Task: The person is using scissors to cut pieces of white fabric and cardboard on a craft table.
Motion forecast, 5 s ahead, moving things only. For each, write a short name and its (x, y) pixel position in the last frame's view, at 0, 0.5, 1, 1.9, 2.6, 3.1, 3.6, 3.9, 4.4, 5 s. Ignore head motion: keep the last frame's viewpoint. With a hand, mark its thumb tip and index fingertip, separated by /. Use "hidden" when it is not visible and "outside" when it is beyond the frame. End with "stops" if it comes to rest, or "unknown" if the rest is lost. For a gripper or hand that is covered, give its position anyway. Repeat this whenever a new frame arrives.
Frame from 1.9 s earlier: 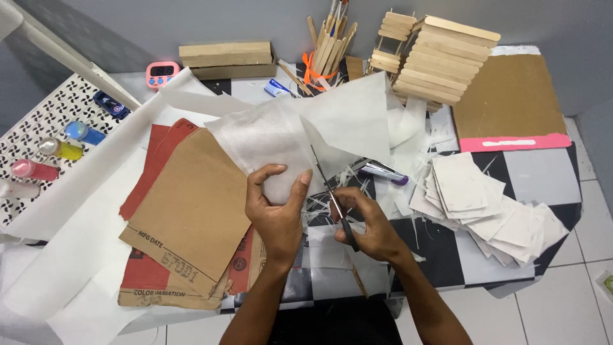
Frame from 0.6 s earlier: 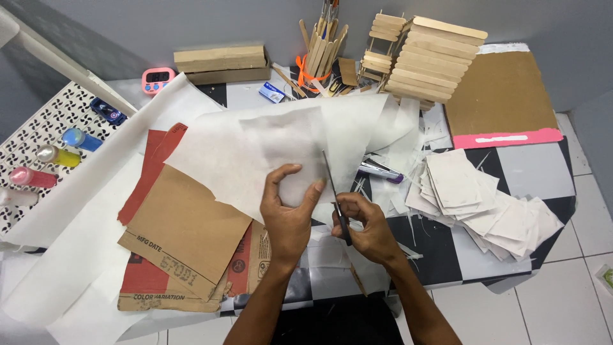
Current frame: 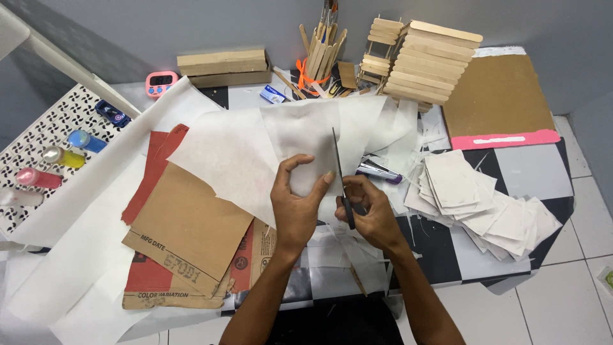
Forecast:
black-handled scissors: (342, 182) (342, 179) (338, 184) (334, 179) (337, 178) (345, 170) (368, 140) (363, 146) (403, 124) (360, 143)
folded white fabric rectangle: (301, 149) (300, 153) (295, 161) (298, 160) (301, 165) (309, 166) (333, 190) (326, 184) (336, 134) (305, 148)
left hand: (329, 173)/(309, 155) (322, 171)/(313, 160) (314, 163)/(299, 146) (320, 160)/(298, 131) (322, 161)/(301, 132) (329, 167)/(311, 136) (336, 187)/(334, 149) (325, 174)/(314, 136) (356, 180)/(339, 149) (339, 165)/(328, 143)
right hand: (331, 210)/(336, 183) (334, 210)/(339, 182) (332, 211)/(335, 187) (332, 204)/(327, 177) (332, 204)/(330, 177) (341, 194)/(339, 171) (352, 169)/(359, 142) (351, 173)/(356, 145) (369, 146)/(387, 126) (331, 170)/(343, 144)

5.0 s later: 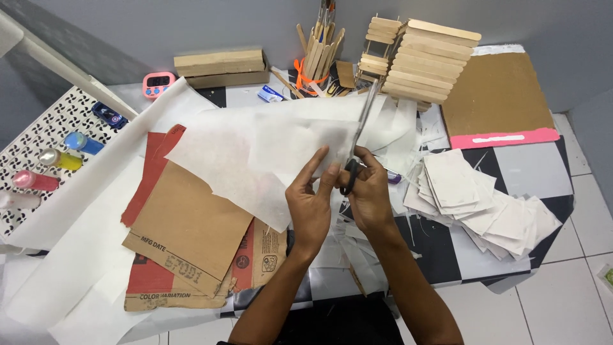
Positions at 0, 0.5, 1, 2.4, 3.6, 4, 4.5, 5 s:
black-handled scissors: (357, 144) (338, 183) (333, 187) (343, 175) (347, 181) (352, 170) (374, 152) (381, 147)
folded white fabric rectangle: (302, 149) (270, 156) (272, 154) (292, 154) (291, 151) (297, 150) (301, 148) (327, 131)
left hand: (336, 166)/(325, 143) (317, 164)/(296, 143) (318, 167)/(296, 144) (336, 167)/(319, 141) (334, 175)/(323, 146) (338, 176)/(329, 147) (333, 184)/(335, 157) (328, 181)/(323, 153)
right hand: (329, 171)/(340, 145) (331, 206)/(326, 176) (323, 210)/(324, 181) (333, 200)/(335, 177) (336, 203)/(336, 177) (340, 187)/(341, 166) (352, 175)/(356, 155) (352, 171)/(367, 151)

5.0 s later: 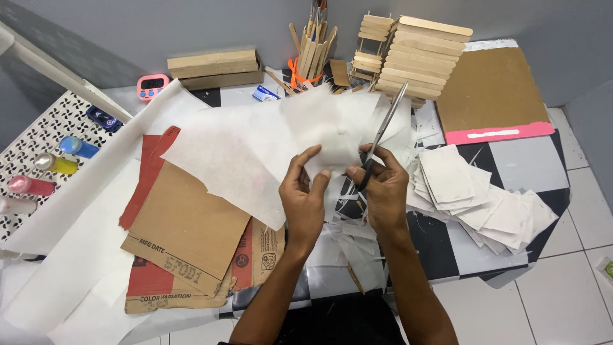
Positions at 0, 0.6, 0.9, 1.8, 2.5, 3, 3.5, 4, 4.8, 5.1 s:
black-handled scissors: (375, 144) (350, 158) (340, 180) (338, 184) (337, 178) (339, 175) (344, 170) (347, 167) (359, 158) (363, 155)
folded white fabric rectangle: (321, 129) (296, 121) (283, 115) (286, 115) (287, 117) (297, 120) (313, 126) (316, 129) (331, 135) (335, 137)
left hand: (323, 179)/(317, 151) (328, 163)/(309, 143) (318, 160)/(298, 140) (321, 160)/(296, 137) (323, 162)/(298, 137) (328, 165)/(304, 137) (337, 169)/(318, 140) (340, 171)/(320, 143) (352, 180)/(336, 152) (351, 180)/(338, 152)
right hand: (347, 168)/(362, 148) (334, 184)/(333, 160) (332, 207)/(324, 176) (331, 212)/(327, 178) (330, 208)/(330, 181) (329, 204)/(330, 179) (335, 197)/(335, 174) (337, 195)/(337, 170) (344, 182)/(347, 160) (347, 179)/(350, 157)

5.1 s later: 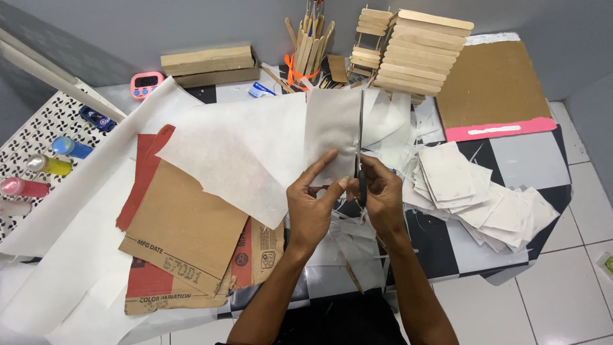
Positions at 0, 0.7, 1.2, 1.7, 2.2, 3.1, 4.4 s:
black-handled scissors: (361, 155) (348, 161) (339, 173) (332, 184) stops
purple stapler: (378, 169) (378, 169) hidden hidden hidden (366, 163) (337, 174)
folded white fabric rectangle: (332, 136) (315, 136) (310, 147) (314, 161) (323, 133) (280, 133) (282, 129)
left hand: (349, 180)/(335, 151) (327, 180)/(319, 158) (308, 189)/(298, 152) (296, 198)/(297, 163) (308, 190)/(293, 156) (306, 171)/(284, 152) (311, 171)/(285, 142)
right hand: (345, 179)/(348, 155) (342, 179)/(347, 152) (344, 181)/(339, 172) (350, 149)/(343, 146) (359, 149)/(355, 141) (365, 169)/(368, 150) (340, 172)/(325, 169)

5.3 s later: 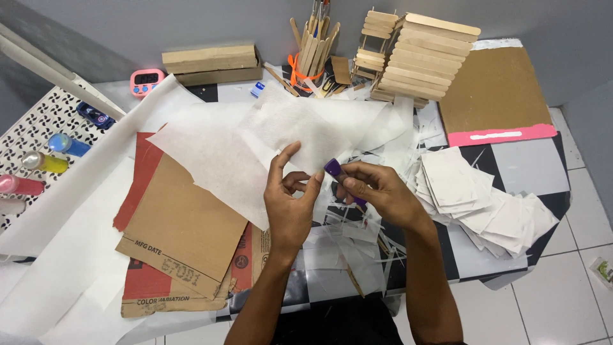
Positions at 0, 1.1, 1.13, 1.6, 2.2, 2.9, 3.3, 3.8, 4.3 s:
purple stapler: (345, 181) (337, 184) (337, 183) (352, 164) (364, 159) (368, 156) (358, 161) (340, 170) (340, 171)
folded white fabric rectangle: (289, 132) (290, 138) (290, 138) (282, 140) (304, 141) (327, 143) (316, 140) (307, 137) (313, 143)
left hand: (320, 174)/(295, 144) (328, 174)/(286, 144) (327, 174)/(286, 144) (312, 173)/(275, 149) (323, 175)/(294, 145) (320, 173)/(312, 151) (334, 173)/(320, 152) (325, 171)/(307, 150) (329, 171)/(306, 151)
right hand: (344, 181)/(331, 171) (330, 184)/(325, 180) (331, 184)/(325, 180) (357, 166)/(343, 158) (337, 178)/(346, 155) (344, 170)/(351, 152) (335, 170)/(341, 156) (350, 166)/(329, 156) (344, 168)/(330, 169)

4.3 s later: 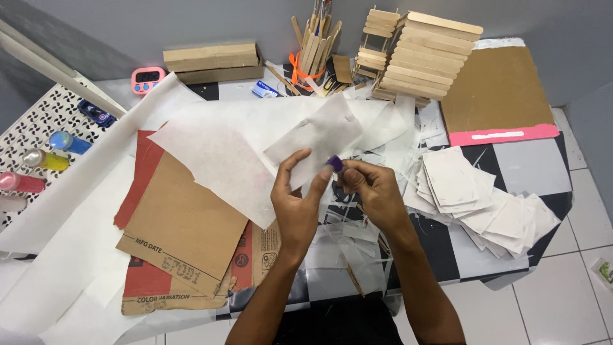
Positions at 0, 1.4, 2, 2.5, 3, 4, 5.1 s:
black-handled scissors: (339, 192) (339, 192) (331, 184) (345, 172) (329, 200) (312, 198) (324, 192)
purple stapler: (340, 171) (357, 168) (374, 172) stops
folded white fabric rectangle: (313, 142) (295, 118) (282, 128) (303, 134) (266, 134) (264, 158) (274, 163)
left hand: (329, 170)/(306, 150) (300, 174)/(277, 148) (312, 172)/(259, 140) (332, 180)/(300, 155) (308, 164)/(269, 139) (317, 164)/(297, 150) (315, 171)/(304, 158)
right hand: (344, 167)/(331, 168) (352, 182)/(357, 170) (340, 205)/(340, 175) (344, 192)/(347, 158) (318, 223)/(335, 168) (304, 212)/(311, 174) (320, 216)/(322, 176)

